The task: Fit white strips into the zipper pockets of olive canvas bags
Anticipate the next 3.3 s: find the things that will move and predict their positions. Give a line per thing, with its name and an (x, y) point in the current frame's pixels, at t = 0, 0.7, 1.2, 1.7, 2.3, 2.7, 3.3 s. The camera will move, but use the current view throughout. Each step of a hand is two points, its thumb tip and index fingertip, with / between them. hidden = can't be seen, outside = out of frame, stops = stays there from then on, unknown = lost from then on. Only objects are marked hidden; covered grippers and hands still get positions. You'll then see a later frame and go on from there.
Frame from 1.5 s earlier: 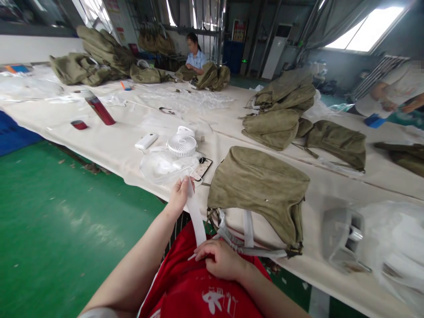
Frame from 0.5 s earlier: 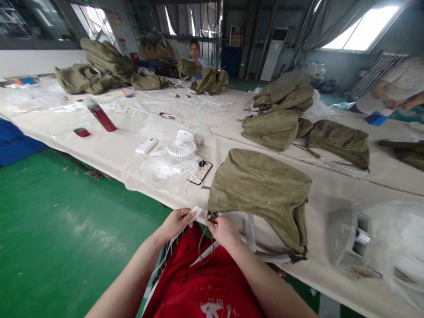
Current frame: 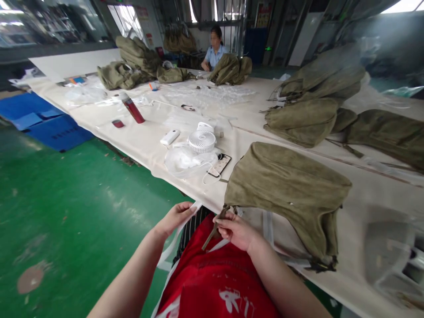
white translucent strip: (176, 237) (183, 239) (185, 238) (187, 246) (196, 241) (199, 249) (197, 246)
left hand: (198, 209)/(195, 213) (203, 232)/(202, 236) (203, 231)/(198, 239) (212, 223)/(210, 229) (211, 224)/(208, 231) (217, 224)/(212, 232) (219, 215)/(219, 221)
right hand: (220, 223)/(217, 220) (223, 213)/(223, 211) (221, 211)/(221, 212) (222, 211)/(222, 220) (219, 217)/(222, 222) (216, 220)/(219, 226) (233, 210)/(231, 215)

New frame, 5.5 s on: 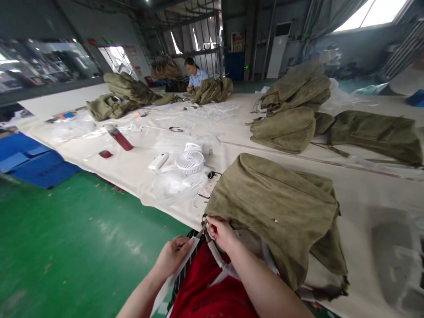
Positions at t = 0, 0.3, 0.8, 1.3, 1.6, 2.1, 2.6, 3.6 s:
white translucent strip: (175, 272) (186, 272) (199, 266) (201, 260) (200, 259) (199, 266) (196, 247) (212, 259)
left hand: (194, 239)/(193, 250) (200, 233)/(199, 243) (209, 223)/(208, 229) (210, 221)/(209, 225) (209, 218)/(208, 226) (214, 208)/(213, 215) (222, 217)/(221, 223) (225, 226)/(221, 231)
right hand: (207, 219)/(211, 223) (210, 220)/(210, 220) (213, 219)/(211, 219) (215, 214)/(217, 219) (219, 208)/(220, 220) (221, 205)/(224, 218) unknown

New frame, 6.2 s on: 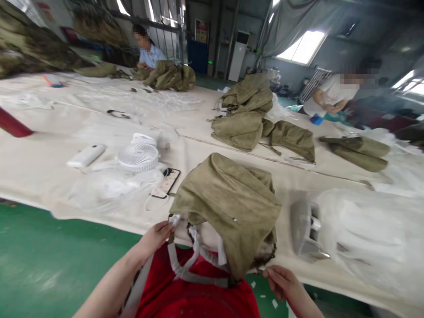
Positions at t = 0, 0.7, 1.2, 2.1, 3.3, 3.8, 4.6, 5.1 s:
olive canvas bag: (227, 208) (225, 214) (225, 213) (226, 214) (225, 217) (225, 212) (229, 209) (229, 209)
white translucent strip: (142, 278) outside outside (160, 247) outside (125, 312) (149, 259) (145, 257)
left hand: (176, 222)/(172, 232) (163, 248)/(163, 255) (163, 240)/(160, 254) (156, 254)/(159, 257) (158, 255)/(155, 256) (143, 259)/(159, 265) (152, 273)/(145, 287) (126, 293)/(132, 294)
right hand: (268, 268)/(265, 278) (164, 245)/(163, 256) (164, 251)/(161, 259) (165, 245)/(164, 254) (162, 243)/(160, 257) (158, 229)/(162, 233) (160, 231)/(167, 237) (125, 292)/(121, 292)

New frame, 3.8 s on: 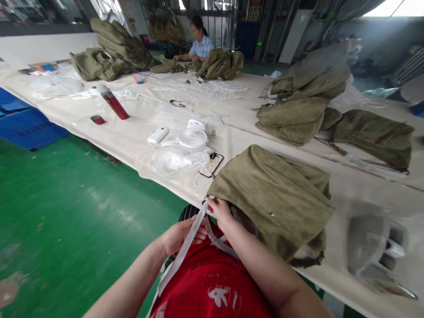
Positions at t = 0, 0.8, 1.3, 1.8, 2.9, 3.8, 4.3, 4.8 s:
white translucent strip: (185, 247) (199, 219) (196, 216) (197, 212) (194, 210) (195, 208) (196, 206) (203, 195)
left hand: (197, 217)/(207, 226) (201, 230)/(195, 238) (184, 236)/(187, 239) (181, 239)/(182, 244) (178, 235)/(177, 242) (181, 237)/(173, 246) (180, 232)/(176, 240) (166, 219)/(168, 221)
right hand: (207, 198)/(208, 203) (208, 201)/(212, 207) (184, 236)/(181, 235) (180, 238)/(181, 237) (180, 233)/(181, 235) (179, 240)/(182, 239) (180, 234)/(184, 235) (208, 206)/(212, 189)

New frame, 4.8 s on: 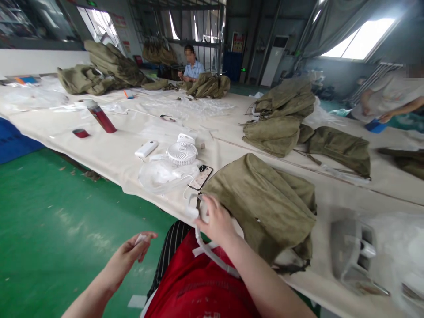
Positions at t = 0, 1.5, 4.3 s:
olive canvas bag: (264, 206) hidden (261, 197)

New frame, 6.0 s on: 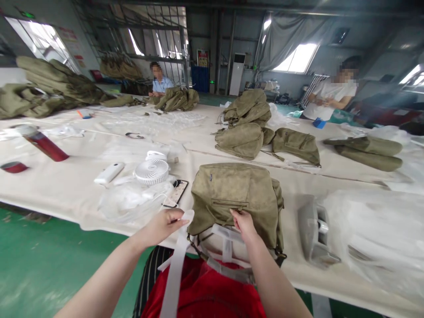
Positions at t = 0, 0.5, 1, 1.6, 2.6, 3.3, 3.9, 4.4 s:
white translucent strip: (176, 265) (159, 271) (170, 282) (190, 254) (212, 241) (216, 240) (217, 240) (243, 209)
left hand: (189, 221)/(182, 227) (193, 244)/(188, 250) (202, 247)/(196, 252) (221, 233)/(212, 239) (242, 211)/(237, 219) (243, 210)/(241, 215) (241, 206)/(239, 210) (241, 213)/(241, 211)
right hand: (230, 208)/(234, 215) (226, 222)/(223, 222) (220, 226)/(217, 227) (240, 215)/(234, 219) (251, 214)/(249, 206) (251, 213)/(245, 208) (243, 206)/(242, 214) (244, 208)/(244, 214)

